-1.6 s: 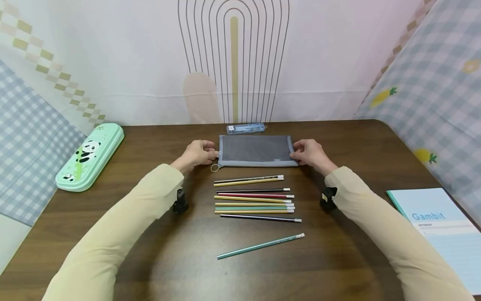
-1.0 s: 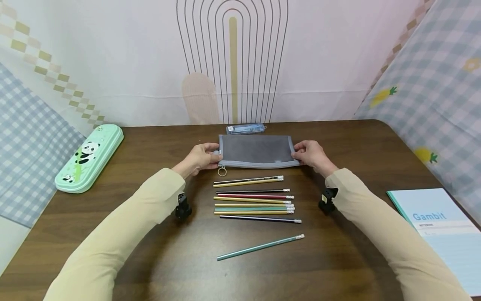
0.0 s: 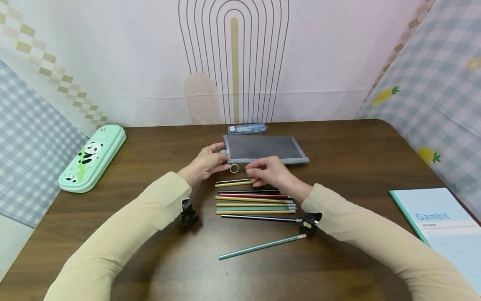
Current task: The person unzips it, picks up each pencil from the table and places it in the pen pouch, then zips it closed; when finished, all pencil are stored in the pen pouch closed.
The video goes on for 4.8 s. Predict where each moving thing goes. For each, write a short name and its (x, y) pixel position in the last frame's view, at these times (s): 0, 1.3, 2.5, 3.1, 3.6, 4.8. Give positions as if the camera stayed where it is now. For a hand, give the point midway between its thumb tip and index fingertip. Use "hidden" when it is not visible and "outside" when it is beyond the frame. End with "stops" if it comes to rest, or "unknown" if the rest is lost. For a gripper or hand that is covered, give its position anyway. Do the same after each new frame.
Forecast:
gray mesh pen pouch: (264, 149) (258, 150) (251, 150) (253, 150) (257, 152) (269, 154)
left hand: (229, 150) (225, 153) (215, 153) (218, 151) (220, 153) (265, 169)
right hand: (249, 170) (275, 163) (306, 164) (297, 154) (296, 154) (308, 161)

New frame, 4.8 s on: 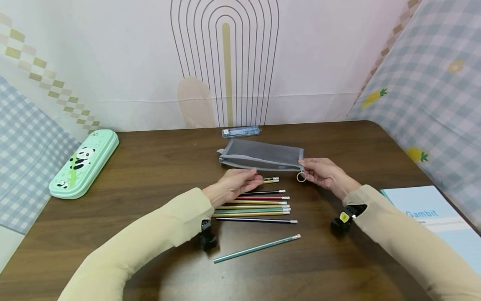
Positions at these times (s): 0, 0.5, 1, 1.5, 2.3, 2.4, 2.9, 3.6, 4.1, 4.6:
gray mesh pen pouch: (263, 156) (268, 154) (273, 152) (290, 161) (304, 165) (304, 165) (304, 165) (299, 169) stops
dark striped pencil: (266, 179) (266, 179) (266, 179) (266, 179) (245, 181) (243, 181) (246, 168) (285, 169) (292, 169) hidden
left hand: (259, 171) (265, 165) (276, 164) (269, 164) (241, 181) (240, 181) (245, 172) (287, 165) (291, 165) (255, 172)
right hand: (301, 162) (307, 163) (284, 164) (296, 153) (304, 157) (305, 157) (304, 159) (296, 160) (295, 160) (299, 160)

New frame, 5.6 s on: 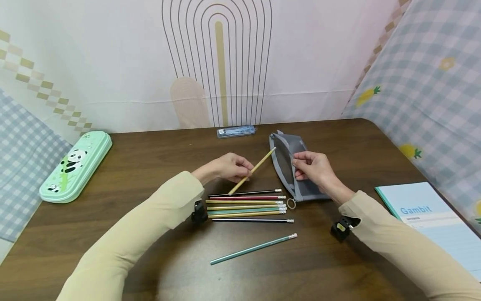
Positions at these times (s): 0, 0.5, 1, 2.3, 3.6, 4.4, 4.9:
yellow pencil: (251, 172) (279, 168) (285, 166) hidden hidden hidden hidden
black pencil: (245, 193) (245, 193) (245, 193) (241, 190) (280, 171) hidden hidden
left hand: (253, 173) (282, 166) (285, 164) (242, 190) (282, 166) (254, 188) (243, 197)

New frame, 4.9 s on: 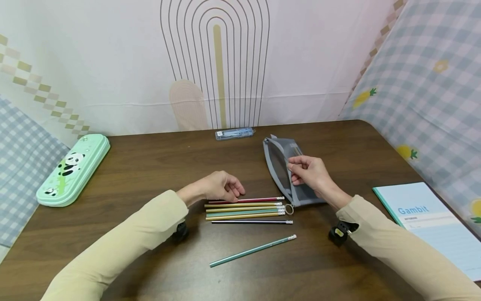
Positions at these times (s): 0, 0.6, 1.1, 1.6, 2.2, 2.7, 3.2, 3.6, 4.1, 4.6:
red pencil: (246, 200) (240, 191) (265, 177) (281, 174) hidden hidden hidden hidden hidden hidden
yellow pencil: (243, 205) (243, 205) (243, 205) (243, 205) (243, 205) (243, 205) (244, 200) (242, 193) (259, 175) (279, 171)
left hand: (241, 198) (236, 193) (267, 178) (282, 169) (260, 184) (245, 201) (243, 201) (241, 194) (263, 173) (276, 163)

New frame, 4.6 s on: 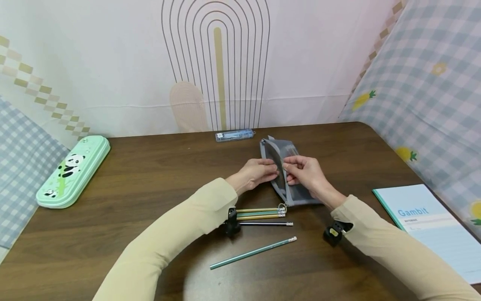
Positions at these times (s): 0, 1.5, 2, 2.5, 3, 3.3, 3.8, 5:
yellow pencil: (252, 210) (241, 202) (244, 184) (270, 172) (282, 172) hidden hidden hidden
teal green pencil: (252, 214) (252, 214) (252, 214) (252, 214) (252, 214) (252, 214) (252, 214) (234, 201)
left hand: (277, 165) (238, 202) (244, 186) (273, 169) (281, 166) (278, 172) (253, 208) (239, 199)

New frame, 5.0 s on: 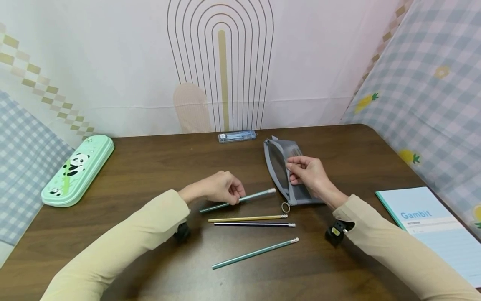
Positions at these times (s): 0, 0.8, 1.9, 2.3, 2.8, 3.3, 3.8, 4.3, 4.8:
teal green pencil: (238, 201) (279, 173) hidden hidden hidden hidden hidden hidden hidden
yellow pencil: (248, 218) (248, 218) (248, 218) (248, 218) (246, 213) (243, 209) (257, 182) (279, 173) hidden
left hand: (241, 199) (279, 167) (253, 206) (250, 214) (248, 214) (241, 210) (260, 182) (280, 168) (283, 167)

